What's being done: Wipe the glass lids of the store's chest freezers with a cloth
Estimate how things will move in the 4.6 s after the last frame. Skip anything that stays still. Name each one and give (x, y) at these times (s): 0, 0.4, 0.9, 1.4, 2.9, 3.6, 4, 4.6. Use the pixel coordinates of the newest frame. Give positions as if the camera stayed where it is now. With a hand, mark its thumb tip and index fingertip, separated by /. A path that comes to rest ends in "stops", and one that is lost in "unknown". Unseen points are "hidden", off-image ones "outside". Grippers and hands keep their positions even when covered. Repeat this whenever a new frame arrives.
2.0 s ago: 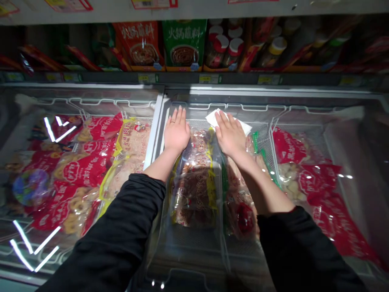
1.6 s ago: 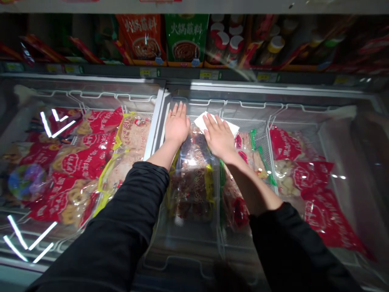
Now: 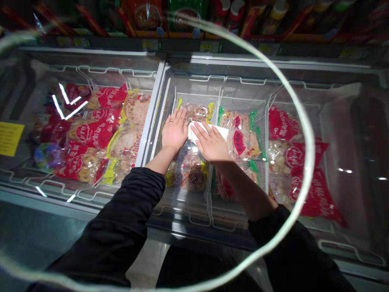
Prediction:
white cloth: (208, 135) (212, 141) (215, 148) (218, 145) (216, 167) (211, 176) (221, 182) (220, 196)
left hand: (186, 123)/(185, 110) (185, 124)/(185, 110) (185, 123)/(185, 110) (186, 123)/(186, 109) (181, 197)/(184, 179) (179, 204)/(183, 185) stops
right hand: (198, 139)/(193, 125) (203, 146)/(199, 130) (205, 155)/(201, 139) (206, 150)/(204, 132) (203, 172)/(204, 152) (199, 183)/(196, 163) (208, 186)/(210, 166) (206, 197)/(207, 177)

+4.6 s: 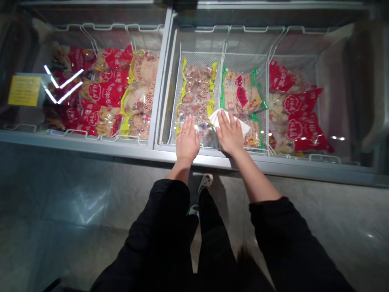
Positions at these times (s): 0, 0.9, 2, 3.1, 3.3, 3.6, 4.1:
white cloth: (229, 125) (216, 141) (224, 144) (230, 141) (243, 138) (233, 134) (238, 123)
left hand: (194, 133)/(196, 117) (193, 133)/(195, 116) (197, 135)/(201, 119) (200, 137)/(205, 123) (201, 137)/(206, 124) (202, 139)/(207, 125) (217, 131)/(220, 115)
right hand: (217, 128)/(217, 111) (207, 148)/(197, 137) (221, 150)/(208, 142) (225, 149)/(215, 136) (234, 143)/(230, 129) (225, 142)/(217, 129) (230, 130)/(224, 117)

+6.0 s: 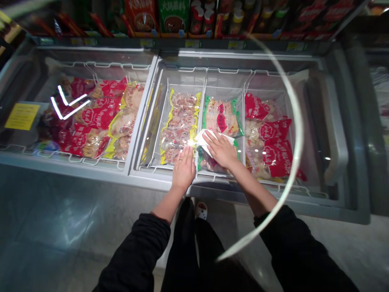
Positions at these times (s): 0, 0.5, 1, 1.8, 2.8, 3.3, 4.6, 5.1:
white cloth: (215, 142) (212, 132) (216, 119) (213, 121) (208, 128) (212, 127) (214, 140) (210, 128)
left hand: (191, 161)/(192, 147) (192, 138)/(195, 122) (192, 129)/(194, 116) stops
right hand: (208, 146)/(203, 136) (204, 138)/(200, 126) (207, 124)/(205, 112) (207, 127)/(203, 118) (200, 134)/(195, 122) (205, 133)/(201, 123) (215, 147)/(203, 135) (203, 133)/(198, 122)

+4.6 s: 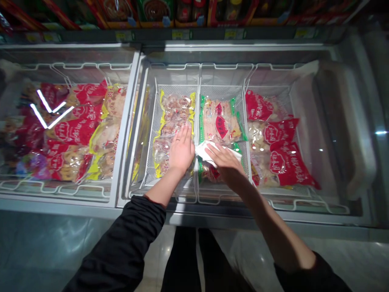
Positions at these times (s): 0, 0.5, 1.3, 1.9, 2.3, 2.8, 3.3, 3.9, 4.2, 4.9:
white cloth: (217, 153) (210, 140) (219, 134) (227, 126) (215, 120) (212, 105) (212, 104) (216, 108) (217, 94) (214, 108)
left hand: (189, 142)/(192, 126) (189, 143)/(193, 126) (188, 144)/(192, 128) (193, 109)/(196, 92) (194, 109)/(194, 95) (194, 110)/(194, 98) stops
right hand: (218, 161)/(204, 148) (202, 146)/(196, 132) (212, 140)/(209, 127) (219, 133)/(217, 116) (207, 128)/(202, 114) (204, 115)/(198, 102) (205, 112)/(201, 100) (208, 114)/(204, 104) (208, 100)/(207, 88) (207, 114)/(201, 105)

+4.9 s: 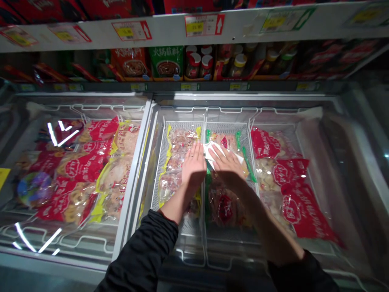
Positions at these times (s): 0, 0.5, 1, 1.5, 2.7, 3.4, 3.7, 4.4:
white cloth: (222, 156) (221, 143) (223, 137) (230, 136) (223, 127) (221, 122) (225, 136) (225, 127)
left hand: (202, 158)/(202, 144) (202, 158)/(203, 143) (201, 158)/(201, 144) (201, 158)/(202, 145) (199, 158)/(201, 145) (202, 160)/(207, 144) (203, 159)/(205, 143) (199, 131)/(201, 118)
right hand: (215, 162)/(209, 150) (214, 149)/(210, 137) (214, 143)/(213, 131) (225, 140)/(223, 128) (218, 132)/(216, 120) (214, 128)/(212, 117) (219, 141)/(215, 130) (217, 132)/(215, 121)

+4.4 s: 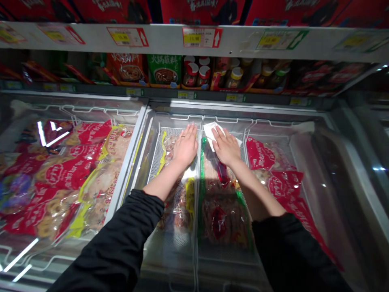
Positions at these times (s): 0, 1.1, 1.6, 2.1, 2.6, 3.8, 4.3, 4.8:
white cloth: (221, 137) (217, 124) (213, 123) (223, 132) (218, 128) (226, 136) (229, 139) (223, 152)
left hand: (194, 141)/(196, 127) (196, 137)/(195, 126) (195, 137)/(195, 127) (196, 137)/(195, 126) (196, 137)/(194, 127) (197, 137)/(196, 126) (226, 145)/(228, 133) (234, 158)/(230, 142)
right hand: (212, 142)/(211, 130) (213, 128)/(209, 118) (211, 128)/(205, 119) (219, 138)/(214, 127) (214, 133)/(209, 122) (220, 140)/(216, 128) (248, 161)/(247, 145) (249, 160)/(247, 144)

